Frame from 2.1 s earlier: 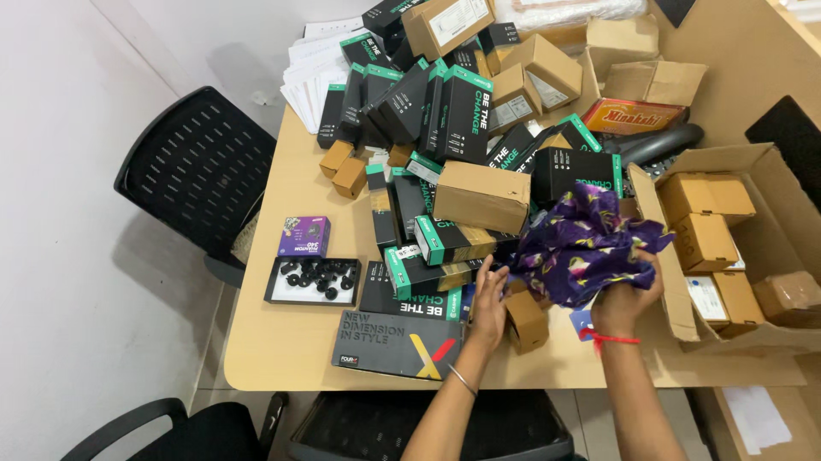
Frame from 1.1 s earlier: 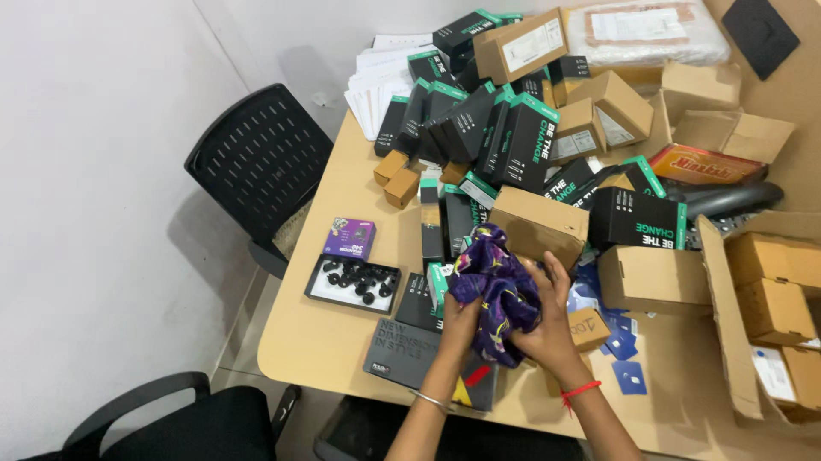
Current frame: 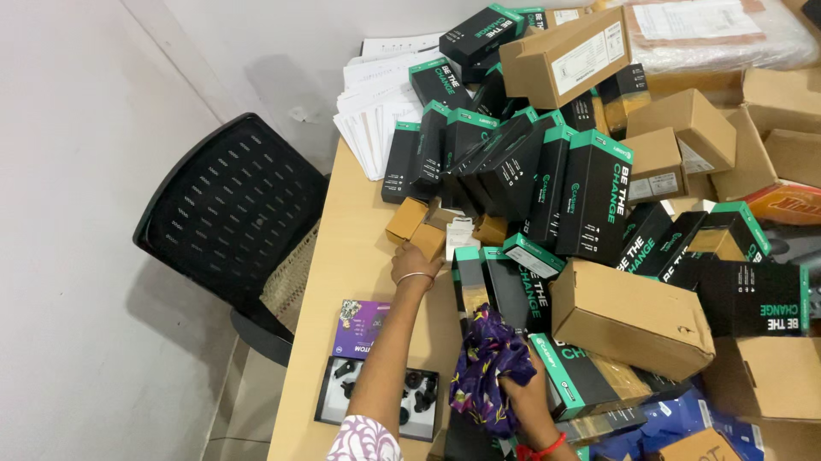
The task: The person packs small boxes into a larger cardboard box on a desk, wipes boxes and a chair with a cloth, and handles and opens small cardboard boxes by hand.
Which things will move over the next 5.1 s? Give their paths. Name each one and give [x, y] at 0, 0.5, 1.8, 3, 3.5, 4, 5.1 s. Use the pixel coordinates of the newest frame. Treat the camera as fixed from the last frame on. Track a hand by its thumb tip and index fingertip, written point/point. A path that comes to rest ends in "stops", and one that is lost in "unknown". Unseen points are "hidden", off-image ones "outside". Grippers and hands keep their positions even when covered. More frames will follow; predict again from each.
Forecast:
purple floral cloth: [489, 369] [500, 369] outside outside outside outside outside
small brown cardboard box: [426, 243] [427, 292] outside outside outside outside outside
left hand: [443, 261]/[407, 247] [421, 285]/[427, 288] outside/[631, 449] outside outside outside outside
right hand: [502, 377]/[501, 347] [512, 380]/[517, 352] outside/[691, 440] outside outside outside outside

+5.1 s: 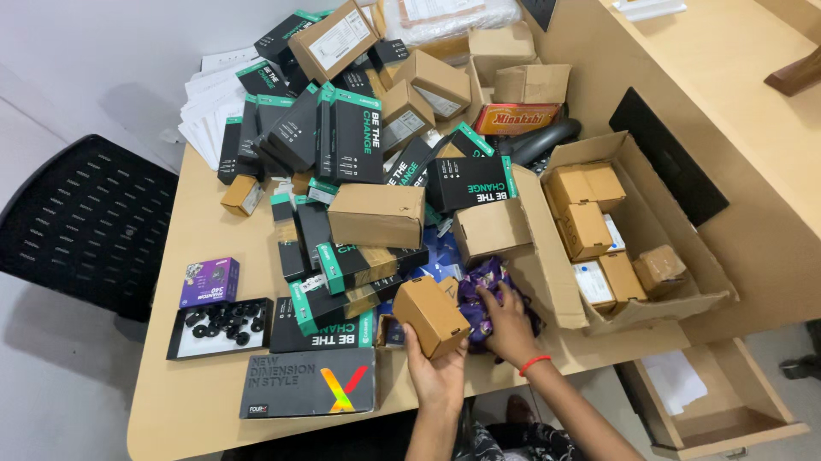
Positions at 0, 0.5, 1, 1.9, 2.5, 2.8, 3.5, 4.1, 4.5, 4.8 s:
purple floral cloth: [490, 301] [477, 318] [477, 318] [477, 318] [477, 318] [477, 318] [498, 301] [463, 338] [416, 410] [382, 454]
small brown cardboard box: [431, 316] [552, 270] [659, 217] [607, 222] [623, 211] [628, 223] [628, 223] [628, 223] [628, 223] hidden
small open-flap cardboard box: [434, 348] [434, 348] [434, 348] [434, 348] [434, 348] [434, 348] [451, 342] [442, 341] stops
left hand: [403, 329]/[428, 309] [526, 265]/[513, 245] [617, 260]/[584, 224] [598, 285]/[582, 239] [609, 278]/[587, 238] [553, 306]/[533, 274] [454, 355]/[430, 328] [450, 381]/[426, 321] [401, 411]/[394, 393] [347, 432]/[351, 406]
right hand: [491, 332]/[481, 282] [570, 284]/[573, 229] [647, 229]/[679, 182] [604, 230]/[605, 203] [608, 233]/[610, 209] [542, 269]/[534, 248] [510, 302]/[499, 272] [484, 361]/[481, 330] [446, 423]/[429, 384] outside/[347, 414]

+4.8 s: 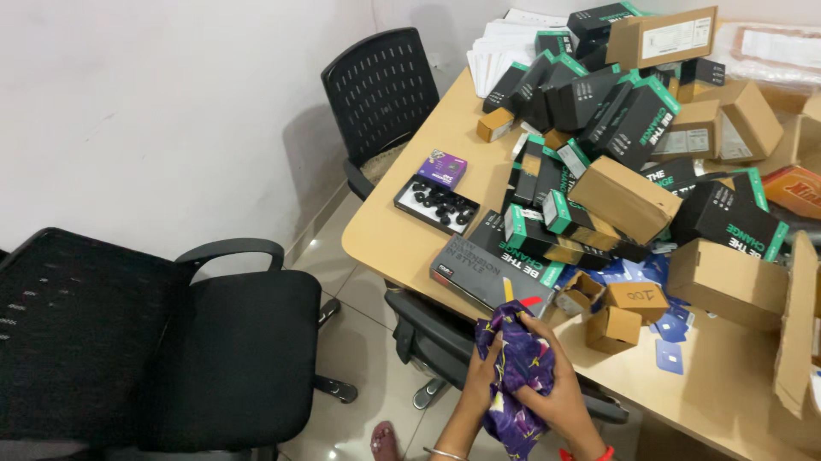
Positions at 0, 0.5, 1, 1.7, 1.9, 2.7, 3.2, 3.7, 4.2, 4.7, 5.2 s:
purple floral cloth: [516, 374] [408, 323] [463, 244] [464, 221] [412, 170] [368, 117] [359, 114] [369, 120] [378, 137] [452, 139] [490, 154]
small brown cardboard box with white label: [495, 124] [495, 124] [495, 124] [495, 124] [495, 124] [495, 124] [495, 124] [495, 124] [495, 124] [495, 124] [513, 143]
black mesh-back office chair: [381, 96] [381, 96] [381, 96] [381, 96] [381, 96] [394, 119] [391, 105] [407, 110] [411, 114] [408, 127] [403, 119]
left hand: [500, 337]/[503, 326] [386, 289]/[398, 280] [419, 251]/[437, 229] [430, 205]/[443, 203] [388, 154]/[398, 153] [352, 120]/[352, 108] [359, 132]/[356, 118] [367, 128]/[368, 128] [373, 122]/[378, 119] [376, 151]/[373, 135] [372, 135]/[370, 129]
right hand: [516, 386]/[533, 318] [425, 326]/[430, 303] [463, 265]/[476, 252] [461, 235]/[474, 231] [414, 181]/[423, 173] [371, 110]/[381, 102] [360, 103]/[377, 98] [365, 111]/[385, 119] [381, 134]/[392, 133] [456, 136]/[471, 130] [490, 144]/[518, 148]

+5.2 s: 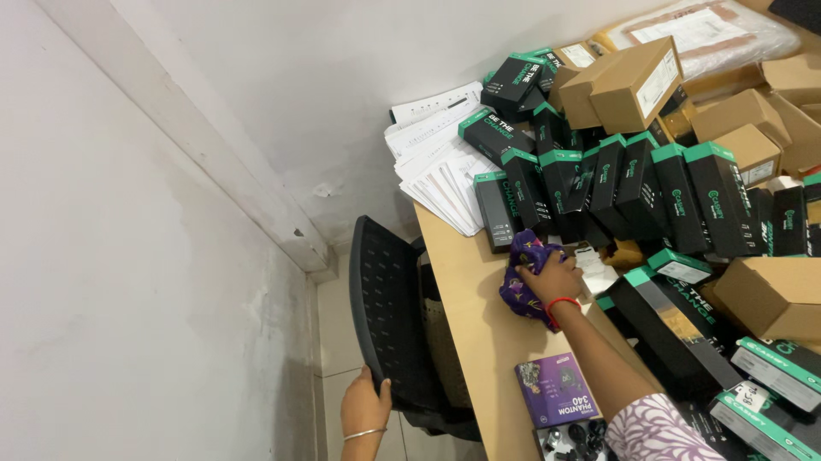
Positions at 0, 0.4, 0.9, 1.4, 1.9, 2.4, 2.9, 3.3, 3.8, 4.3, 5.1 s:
purple floral cloth: [529, 279] [529, 285] [649, 444] outside outside outside outside outside outside outside outside
small brown cardboard box with white label: [559, 259] [580, 297] [622, 373] outside outside outside outside outside outside outside outside
left hand: [388, 378]/[366, 365] [430, 368]/[390, 334] [600, 368]/[606, 348] outside outside outside outside outside outside outside outside
right hand: [521, 270]/[554, 254] [527, 287]/[557, 262] [641, 458]/[656, 411] outside outside outside outside outside outside outside outside

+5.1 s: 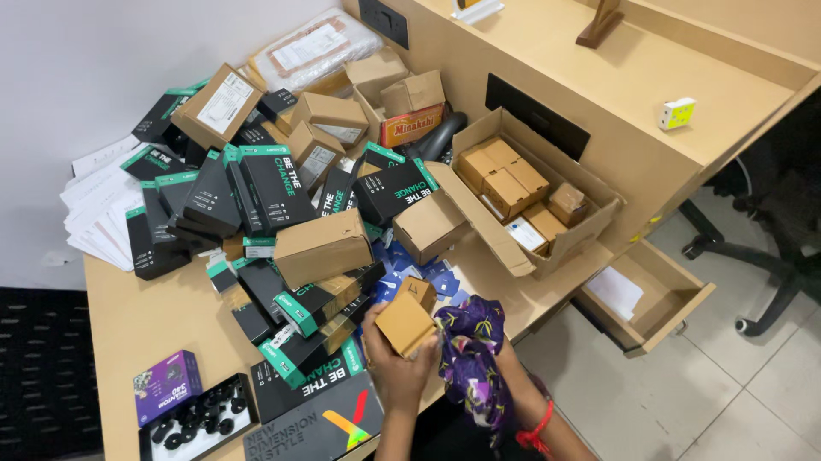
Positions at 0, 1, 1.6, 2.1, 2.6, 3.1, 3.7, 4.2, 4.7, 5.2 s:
purple floral cloth: [473, 359] [628, 263] [628, 266] [593, 248] [523, 298] [418, 366] [387, 415] [420, 364] [421, 431] [382, 447]
small brown cardboard box with white label: [407, 325] [525, 237] [535, 236] [546, 233] stops
grey box with X logo: [314, 424] [314, 424] [314, 424] [314, 424] [314, 424] [314, 424] [314, 424] [323, 444] [352, 439] [315, 459]
left hand: [438, 339]/[389, 308] [543, 225]/[503, 211] [550, 228]/[514, 219] [534, 240]/[509, 230] [453, 296]/[435, 292] [368, 411]/[354, 403] [374, 426]/[360, 414] [376, 432]/[360, 408] outside/[299, 433] outside
right hand: [472, 334]/[462, 326] [614, 255]/[602, 252] [618, 264]/[603, 257] [586, 251]/[571, 240] [515, 293]/[502, 279] [411, 355]/[412, 333] [379, 404]/[375, 389] [412, 353]/[419, 340] [406, 421]/[412, 391] [367, 443]/[374, 411]

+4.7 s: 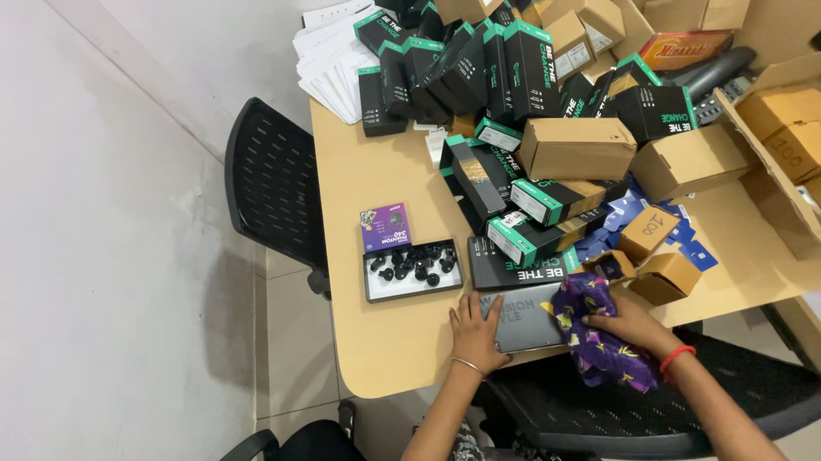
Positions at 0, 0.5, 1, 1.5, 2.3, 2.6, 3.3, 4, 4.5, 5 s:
purple floral cloth: [597, 333] [574, 330] [584, 321] [521, 336] [496, 329] [452, 305] [462, 303] [437, 318] [391, 319] [452, 264]
grey box with X logo: [532, 316] [502, 319] [501, 327] [496, 334] [497, 327] [462, 305] [439, 308] [439, 312] [435, 308] [415, 286]
black tray of small black parts: [412, 270] [412, 270] [412, 270] [415, 261] [404, 263] [406, 236] [406, 210] stops
left hand: [509, 356]/[499, 292] [485, 370]/[460, 305] [477, 342]/[448, 311] [402, 254]/[388, 235] [413, 306]/[420, 257] [406, 264]/[414, 233] [418, 325]/[397, 275] [400, 349]/[387, 288] [386, 331]/[387, 301] [380, 288]/[384, 273]
right hand: [587, 319]/[592, 298] [565, 321]/[568, 299] [575, 308]/[579, 297] [512, 326]/[512, 295] [498, 373]/[471, 316] [442, 333]/[441, 277] [439, 307]/[453, 269] [419, 327]/[431, 290] [380, 343]/[379, 306] [449, 266]/[464, 242]

